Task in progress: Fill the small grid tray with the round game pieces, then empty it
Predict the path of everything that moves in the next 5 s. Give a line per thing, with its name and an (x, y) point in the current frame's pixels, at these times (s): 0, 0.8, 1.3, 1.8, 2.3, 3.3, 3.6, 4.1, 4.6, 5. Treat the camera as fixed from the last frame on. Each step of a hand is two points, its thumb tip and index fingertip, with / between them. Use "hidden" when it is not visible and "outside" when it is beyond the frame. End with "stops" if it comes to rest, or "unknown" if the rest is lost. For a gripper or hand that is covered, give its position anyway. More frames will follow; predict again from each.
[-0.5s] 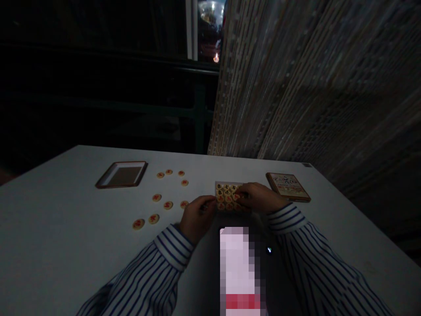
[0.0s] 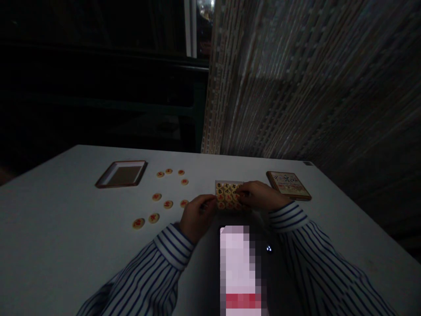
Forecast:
left hand: (215, 202)/(216, 199) (214, 202)/(217, 199) (215, 201)/(217, 199) (215, 202)/(218, 200) (217, 205)/(219, 202) (210, 198)/(212, 194) (210, 199)/(213, 196) (205, 200)/(207, 197) (189, 208)/(190, 195) (187, 206)/(189, 197)
right hand: (241, 198)/(238, 198) (241, 199)/(239, 201) (242, 196)/(239, 199) (244, 185)/(241, 186) (243, 185)/(240, 186) (227, 180)/(222, 175) (217, 182)/(213, 173) (217, 190)/(213, 181) (216, 192)/(211, 185) (216, 193)/(211, 186)

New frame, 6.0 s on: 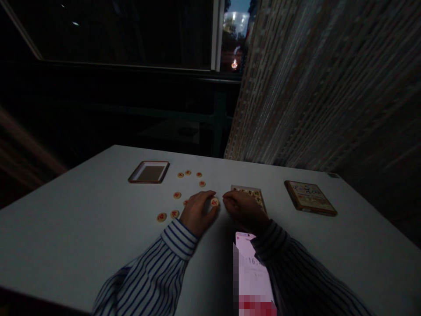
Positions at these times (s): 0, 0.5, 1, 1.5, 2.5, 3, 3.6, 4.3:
round wooden game piece with red character: (214, 202) (218, 204) (220, 201) (219, 198) (219, 199) (220, 199) (221, 200) (234, 207)
left hand: (215, 205)/(215, 194) (218, 208)/(218, 195) (221, 206)/(217, 196) (220, 202)/(215, 197) (217, 200)/(217, 196) (219, 201)/(218, 196) (218, 199)/(218, 196) (233, 207)/(233, 203)
right hand: (226, 201)/(223, 199) (224, 202)/(221, 201) (226, 198)/(224, 196) (225, 199)/(223, 196) (222, 201)/(221, 197) (223, 202)/(220, 197) (221, 205)/(219, 198) (237, 211)/(231, 206)

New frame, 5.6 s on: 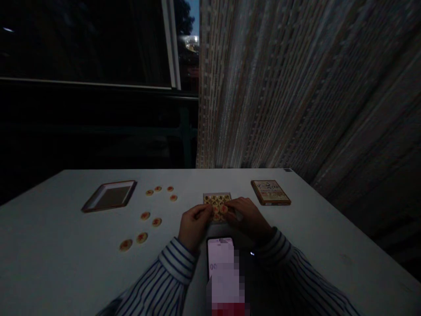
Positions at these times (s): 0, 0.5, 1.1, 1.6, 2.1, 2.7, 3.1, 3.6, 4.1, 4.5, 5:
left hand: (213, 207)/(214, 208) (204, 206)/(204, 206) (204, 207)/(205, 208) stops
right hand: (225, 214)/(223, 207) (232, 209)/(230, 204) stops

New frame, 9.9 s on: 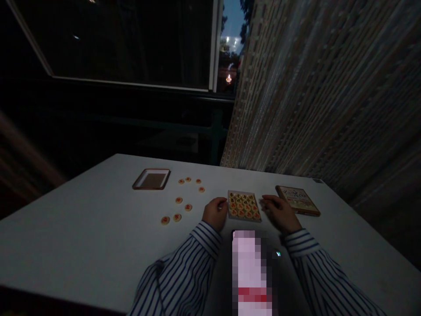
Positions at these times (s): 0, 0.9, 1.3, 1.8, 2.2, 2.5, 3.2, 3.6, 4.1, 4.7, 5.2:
round wooden game piece with red character: (177, 218) (177, 218) (177, 217) (177, 217) (178, 217) (178, 215) (180, 205) (189, 197) (207, 181) (219, 193) (233, 200)
left hand: (226, 203)/(229, 201) (215, 203)/(217, 199) (182, 203)/(182, 199) (183, 219)/(181, 211) (181, 219)/(179, 212) (181, 218)/(180, 211) (184, 207)/(182, 199) (193, 200)/(191, 191) (213, 184)/(209, 177) (225, 196)/(220, 191) (237, 201)/(234, 199)
right hand: (265, 201)/(262, 198) (240, 200)/(236, 194) (235, 203)/(231, 198) (206, 206)/(200, 202) (207, 211)/(201, 209) (208, 212)/(202, 208) (209, 211)/(202, 207) (213, 207)/(206, 203) (224, 197)/(218, 193) (237, 192)/(231, 189) (242, 201)/(237, 202)

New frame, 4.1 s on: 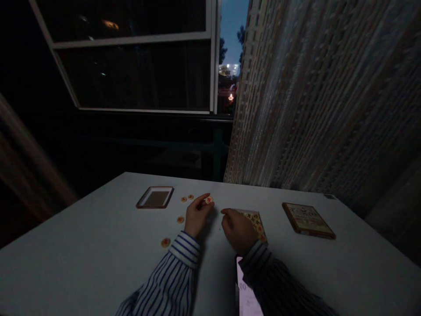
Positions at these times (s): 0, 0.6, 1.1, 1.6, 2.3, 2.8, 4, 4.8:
round wooden game piece with red character: (208, 200) (221, 213) (235, 221) (236, 222) (239, 222) (242, 220) (258, 218) (257, 220)
left hand: (214, 204)/(210, 195) (227, 216)/(222, 210) (239, 222)/(236, 219) (237, 220)/(237, 216) (237, 220)/(236, 219) (236, 220)/(236, 220) (233, 225)/(234, 224) (233, 225)/(234, 225)
right hand: (226, 217)/(220, 213) (239, 211)/(233, 208) (245, 222)/(239, 223) (238, 226)/(235, 223) (238, 226)/(237, 221) (242, 224)/(240, 219) (259, 221)/(257, 218) (259, 221)/(256, 217)

